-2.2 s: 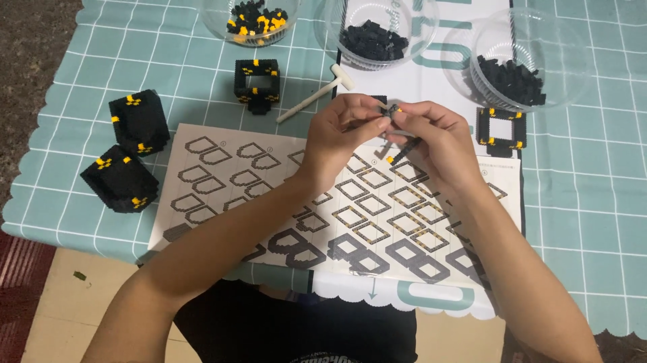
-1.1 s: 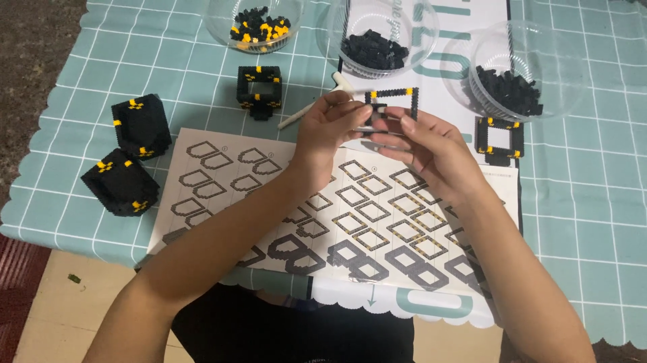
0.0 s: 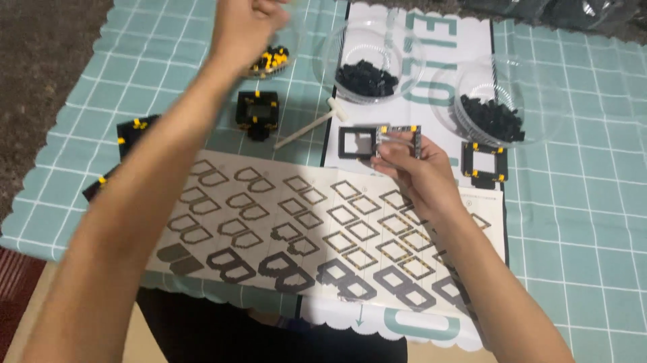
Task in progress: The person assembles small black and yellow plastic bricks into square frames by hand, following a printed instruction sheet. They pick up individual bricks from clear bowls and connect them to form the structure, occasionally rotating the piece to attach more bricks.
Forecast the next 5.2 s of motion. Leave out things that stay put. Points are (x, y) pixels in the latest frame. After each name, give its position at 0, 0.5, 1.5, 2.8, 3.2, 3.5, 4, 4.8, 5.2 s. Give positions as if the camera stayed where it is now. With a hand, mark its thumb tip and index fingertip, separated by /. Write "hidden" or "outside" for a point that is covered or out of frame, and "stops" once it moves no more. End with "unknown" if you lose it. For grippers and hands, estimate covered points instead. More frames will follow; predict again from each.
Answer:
U-shaped black and yellow brick frame: (399, 138) (406, 136) (410, 146) (398, 152) (397, 153) (394, 155) (389, 157) stops
small black brick: hidden hidden (380, 151) (365, 134) (377, 141) stops
left hand: (286, 14)/(284, 4) (262, 39)/(272, 35) (377, 158)/(377, 144) (357, 133)/(363, 134) (366, 145)/(372, 137) (363, 146)/(369, 139) stops
right hand: (382, 151)/(384, 136) (388, 146)/(395, 125) (400, 136)/(394, 137) (397, 143)/(395, 134) (395, 143)/(393, 136) (392, 144)/(393, 136) stops

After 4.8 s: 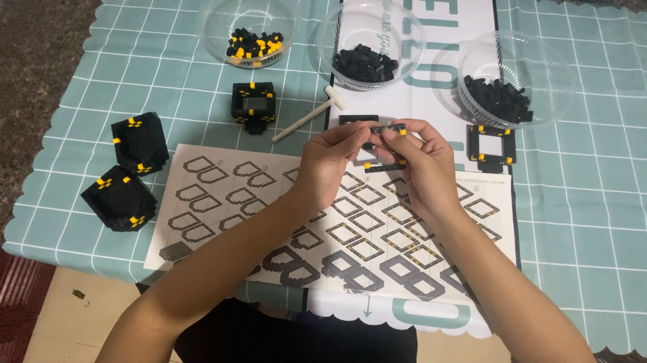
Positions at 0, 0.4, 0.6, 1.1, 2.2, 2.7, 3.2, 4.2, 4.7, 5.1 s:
U-shaped black and yellow brick frame: (387, 146) (387, 146) (387, 146) (387, 146) (389, 146) (390, 148) (390, 149) (389, 148) (404, 140) (404, 145)
left hand: (360, 136)/(366, 125) (360, 137)/(364, 126) (360, 138)/(364, 127) (359, 138)/(365, 127) (362, 137)/(367, 126) (365, 135)/(370, 127) (364, 139)/(367, 130) (365, 140)/(368, 132) (372, 138)/(375, 129) (377, 141)/(370, 129)
right hand: (387, 131)/(391, 123) (388, 132)/(390, 125) (387, 132)/(390, 125) (388, 134)/(391, 126) (387, 135)/(392, 128) (387, 134)/(391, 127) (386, 135)/(392, 127) (385, 136)/(393, 126) (405, 126)/(404, 117) (401, 132)/(401, 124)

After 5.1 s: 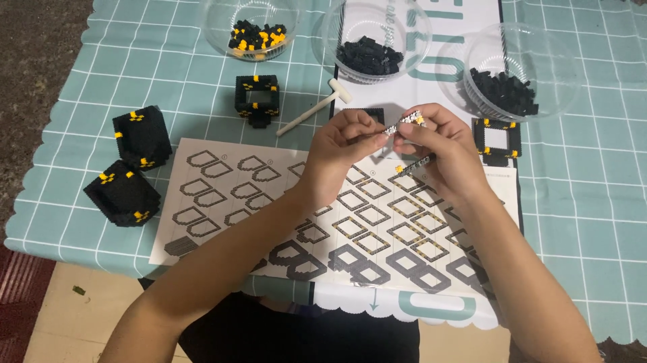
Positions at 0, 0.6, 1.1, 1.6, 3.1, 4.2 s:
U-shaped black and yellow brick frame: (408, 140) (404, 139) (401, 138) (423, 127) (411, 136) (408, 142)
left hand: (382, 137)/(374, 124) (387, 138)/(370, 120) (384, 135)/(366, 114) (361, 118)/(370, 118) (375, 133)/(375, 122) (379, 133)/(378, 121)
right hand: (405, 127)/(405, 119) (403, 128)/(407, 116) (395, 129)/(397, 116) (420, 113)/(411, 106) (398, 125)/(399, 115) (400, 129)/(399, 122)

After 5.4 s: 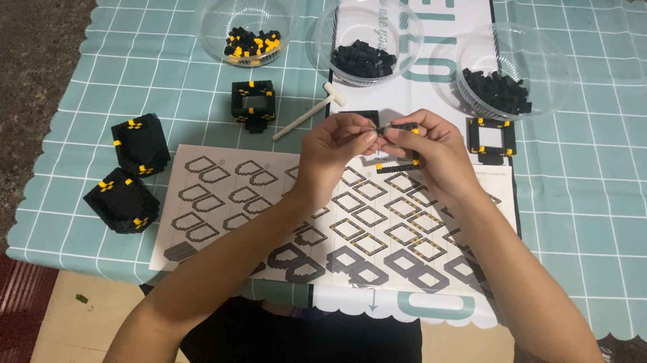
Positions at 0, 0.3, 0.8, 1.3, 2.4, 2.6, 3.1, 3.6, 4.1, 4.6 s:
U-shaped black and yellow brick frame: (399, 145) (399, 145) (400, 146) (397, 148) (395, 150) (399, 146) (403, 141) (410, 138) stops
left hand: (371, 132)/(366, 123) (370, 134)/(363, 125) (371, 135)/(361, 133) (371, 135)/(355, 138) (369, 138)/(350, 144) (372, 137)/(359, 139) (376, 138)/(367, 132) (375, 143)/(366, 134) (379, 145)/(368, 135) (376, 149)/(365, 140)

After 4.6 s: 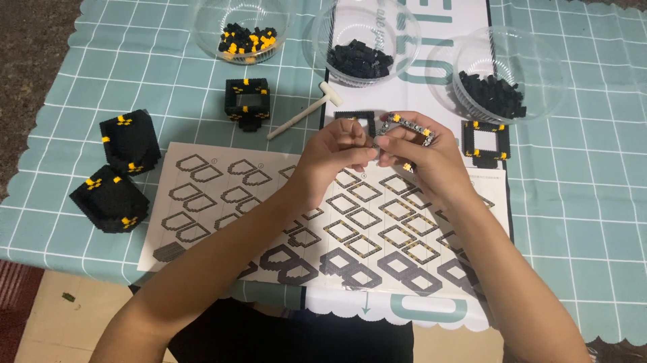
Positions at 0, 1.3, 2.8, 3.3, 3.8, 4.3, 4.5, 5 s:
U-shaped black and yellow brick frame: (405, 138) (410, 134) (380, 145) (375, 152) (379, 159) stops
left hand: (371, 150)/(360, 141) (376, 150)/(368, 134) (239, 30)/(266, 29) (242, 28)/(254, 23) (377, 122)/(380, 108) (379, 133)/(388, 92) (379, 133)/(389, 93) (379, 132)/(387, 98)
right hand: (382, 142)/(383, 121) (389, 126)/(381, 132) (373, 140)/(361, 153) (367, 147)/(361, 150) (377, 132)/(372, 133) (385, 136)/(379, 134) (386, 138)/(379, 135) (396, 127)/(389, 123)

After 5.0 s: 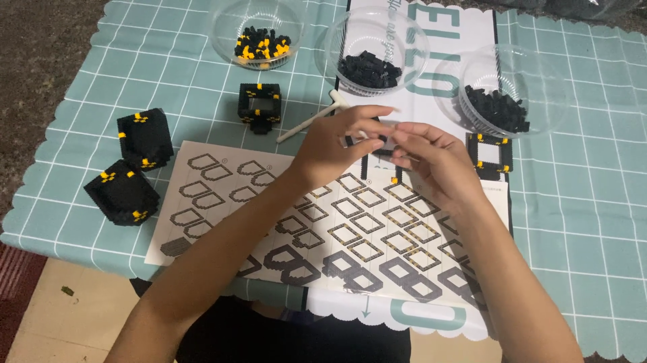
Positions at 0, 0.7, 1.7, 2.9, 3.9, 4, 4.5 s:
U-shaped black and yellow brick frame: (381, 165) (382, 161) (388, 121) (407, 124) stops
small yellow brick: hidden hidden (443, 104) (383, 143) stops
left hand: (383, 140)/(392, 109) (372, 172)/(383, 141) (370, 140)/(373, 131) (375, 134)/(380, 121) stops
right hand: (400, 137)/(394, 133) (416, 131)/(407, 125) (445, 111)/(449, 94) (386, 147)/(393, 119) stops

